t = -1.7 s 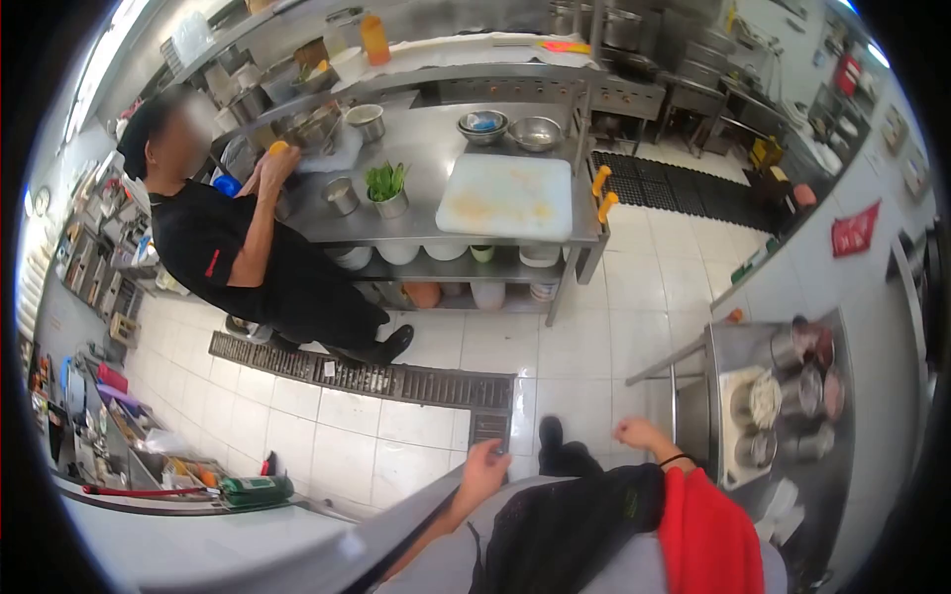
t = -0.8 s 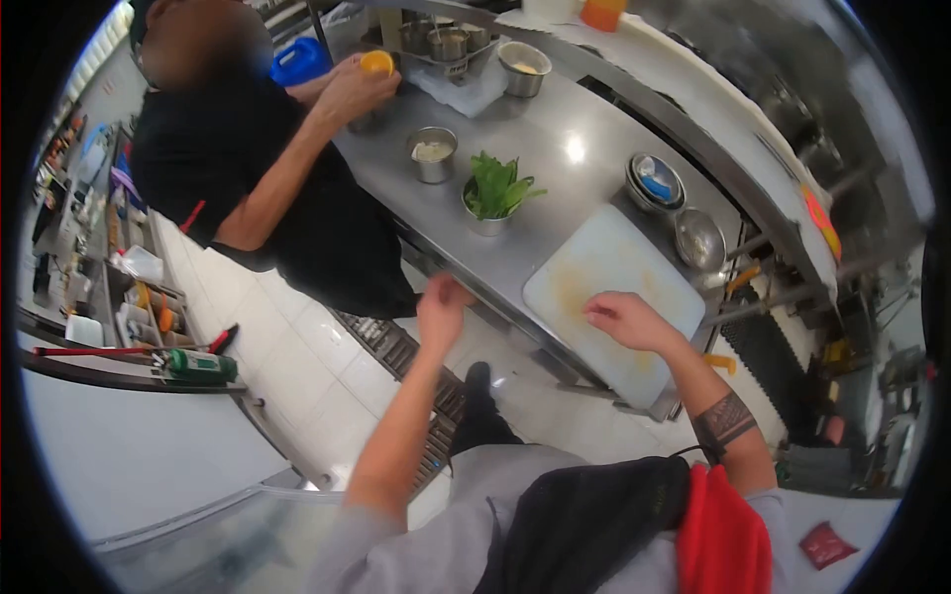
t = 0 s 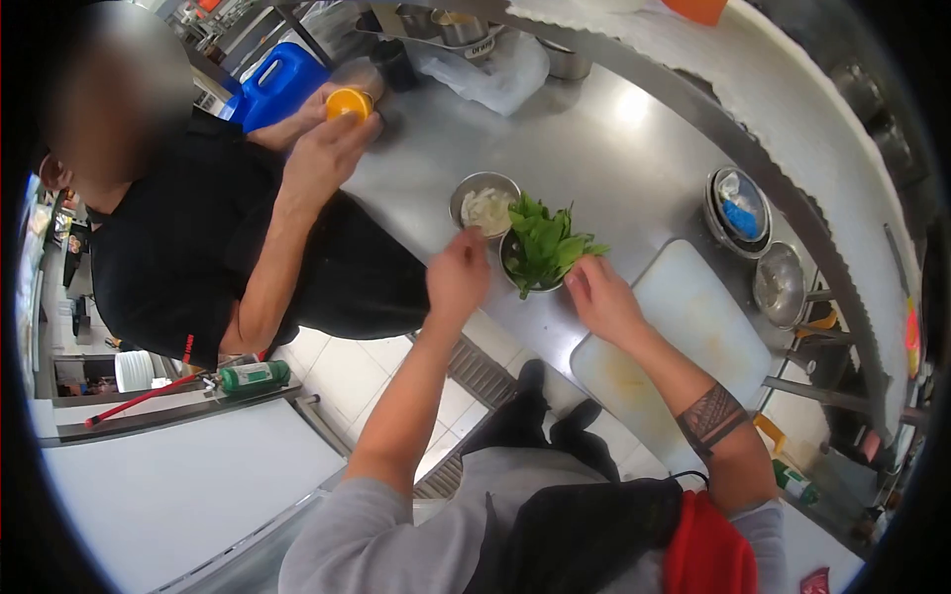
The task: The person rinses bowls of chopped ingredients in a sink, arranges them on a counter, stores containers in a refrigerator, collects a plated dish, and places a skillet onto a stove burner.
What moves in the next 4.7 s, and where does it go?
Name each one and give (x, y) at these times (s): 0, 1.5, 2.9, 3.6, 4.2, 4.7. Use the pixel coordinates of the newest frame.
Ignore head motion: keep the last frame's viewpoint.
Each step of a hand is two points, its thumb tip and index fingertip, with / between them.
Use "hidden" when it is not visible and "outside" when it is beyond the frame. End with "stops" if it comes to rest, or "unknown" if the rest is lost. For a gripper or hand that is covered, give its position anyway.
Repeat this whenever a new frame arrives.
steel cup of leafy greens: (541, 249) (553, 231) (567, 181) (555, 191) (523, 185) (468, 162)
steel cup of chopped white ingredients: (484, 206) (484, 206) (548, 247) (545, 259) (536, 252) (477, 263)
steel cup of brown sauce: hidden (395, 141) (477, 289) (460, 499) (438, 315) (461, 181)
left hand: (480, 233)/(478, 230) (397, 162)/(393, 157) (459, 318)/(459, 322) (455, 516)/(452, 520) (425, 340)/(428, 345) (454, 216)/(455, 225)
right hand: (572, 283)/(578, 276) (548, 276)/(552, 269) (558, 219)/(563, 210) (554, 227)/(556, 217) (560, 207)/(557, 180) (424, 226)/(422, 218)

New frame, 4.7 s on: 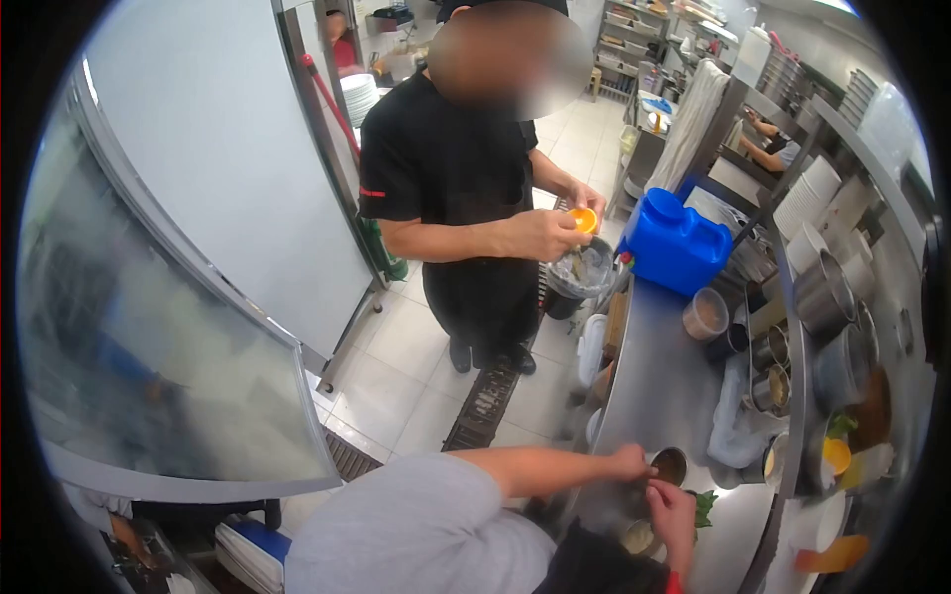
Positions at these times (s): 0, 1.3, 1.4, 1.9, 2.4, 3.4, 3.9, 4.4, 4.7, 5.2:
left hand: (640, 472)/(632, 471) (318, 242)/(315, 253) (318, 244)/(314, 256) (315, 269)/(312, 283) (348, 246)/(346, 249) (472, 155)/(476, 157) (485, 148)/(491, 151) (510, 156)/(517, 159) (520, 158)/(524, 160) (496, 146)/(498, 148)
right hand: (653, 492)/(655, 483) (444, 358)/(447, 364) (443, 343)/(448, 348) (488, 196)/(488, 199) (451, 116)/(450, 119) (409, 83)/(412, 90) (405, 85)/(408, 92) (406, 87)/(407, 92) (408, 88)/(407, 91) (414, 86)/(412, 89)

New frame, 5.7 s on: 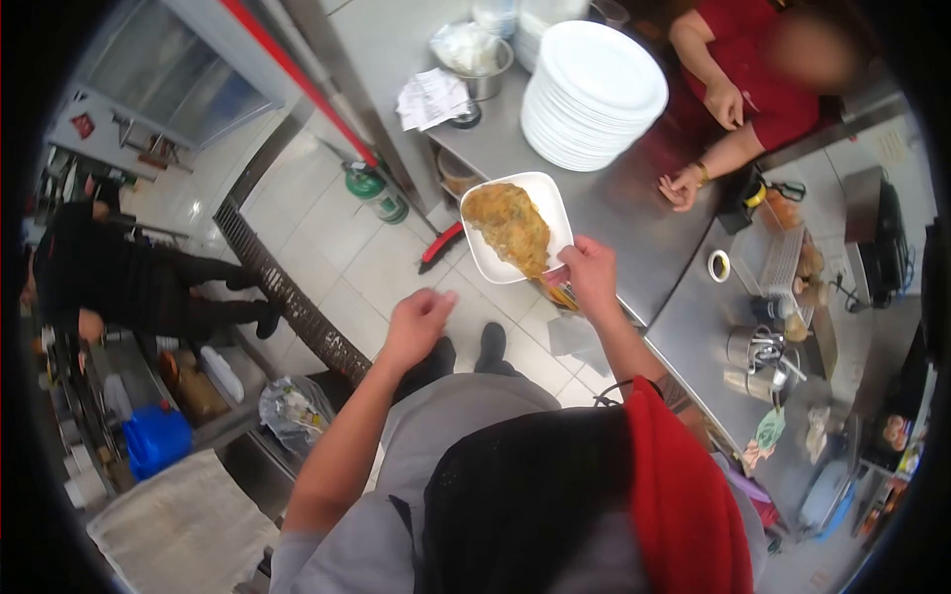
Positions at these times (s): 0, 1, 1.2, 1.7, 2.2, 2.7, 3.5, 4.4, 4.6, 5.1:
white square dish with omelette: (516, 227) (303, 291) (251, 306) (192, 182) (119, 213) (108, 205) (76, 190) (74, 273) (80, 292) (86, 303)
left hand: (453, 300)/(444, 316) (303, 335)/(307, 322) (257, 341)/(260, 332) (201, 199)/(203, 198) (129, 216)/(130, 216) (114, 215)/(115, 214) (81, 195)/(81, 195) (76, 263)/(77, 265) (80, 280)/(81, 284) (84, 294)/(86, 294)
right hand: (563, 252)/(552, 248) (437, 246)/(440, 254) (443, 250)/(454, 250) (334, 208)/(342, 209) (289, 98)/(291, 98) (178, 162)/(185, 159) (126, 140)/(128, 141) (123, 157)/(124, 155) (117, 168)/(118, 166) (88, 212)/(90, 211)

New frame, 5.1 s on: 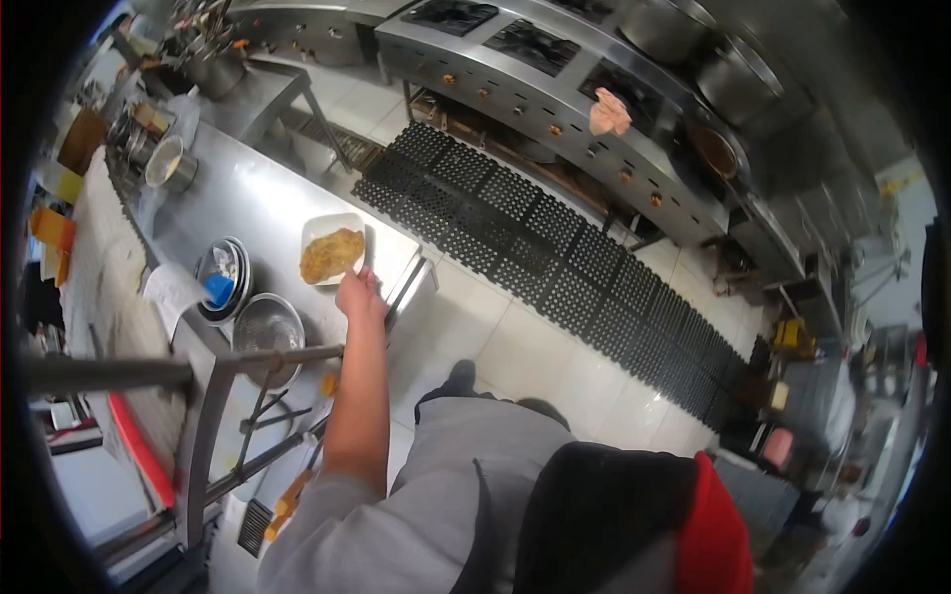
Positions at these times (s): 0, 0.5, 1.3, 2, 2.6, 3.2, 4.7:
black skillet with wooden handle: hidden hidden (423, 94) (422, 91) (392, 92) (598, 42) hidden
peach cloth: (609, 113) (609, 113) (609, 113) (609, 113) (609, 113) (609, 113) (565, 68)
left hand: (351, 267)/(357, 268) (482, 201)/(488, 215) (420, 134)/(420, 139) (433, 111)/(430, 117) (398, 137)/(393, 147) (569, 80)/(558, 89) (519, 250)/(513, 262)
right hand: (657, 443)/(652, 445) (635, 219)/(637, 226) (445, 105)/(441, 116) (451, 96)/(443, 95) (449, 123)/(458, 133) (601, 146)/(598, 158) (562, 57)/(560, 54)

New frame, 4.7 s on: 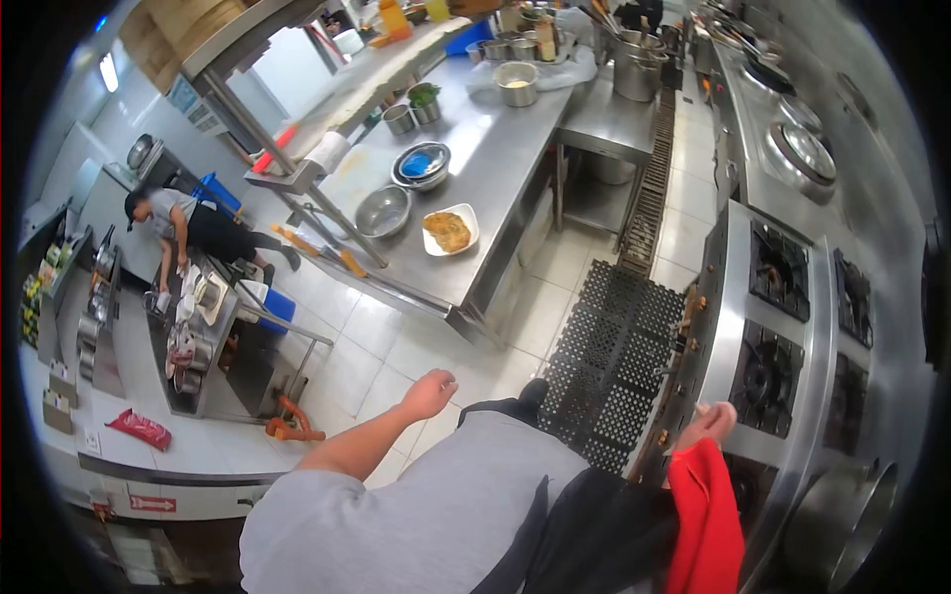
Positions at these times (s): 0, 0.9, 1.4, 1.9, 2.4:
red and yellow long-neck lighter: (275, 147) (278, 131) (421, 357) (649, 531) (660, 542)
left hand: (457, 386)/(452, 384) (277, 150)/(267, 140) (447, 361)/(443, 336) (639, 460)/(649, 452) (706, 446)/(711, 442)
right hand: (715, 406)/(719, 403) (673, 404)/(685, 391) (594, 460)/(599, 449) (633, 524)/(641, 527) (639, 535)/(634, 543)

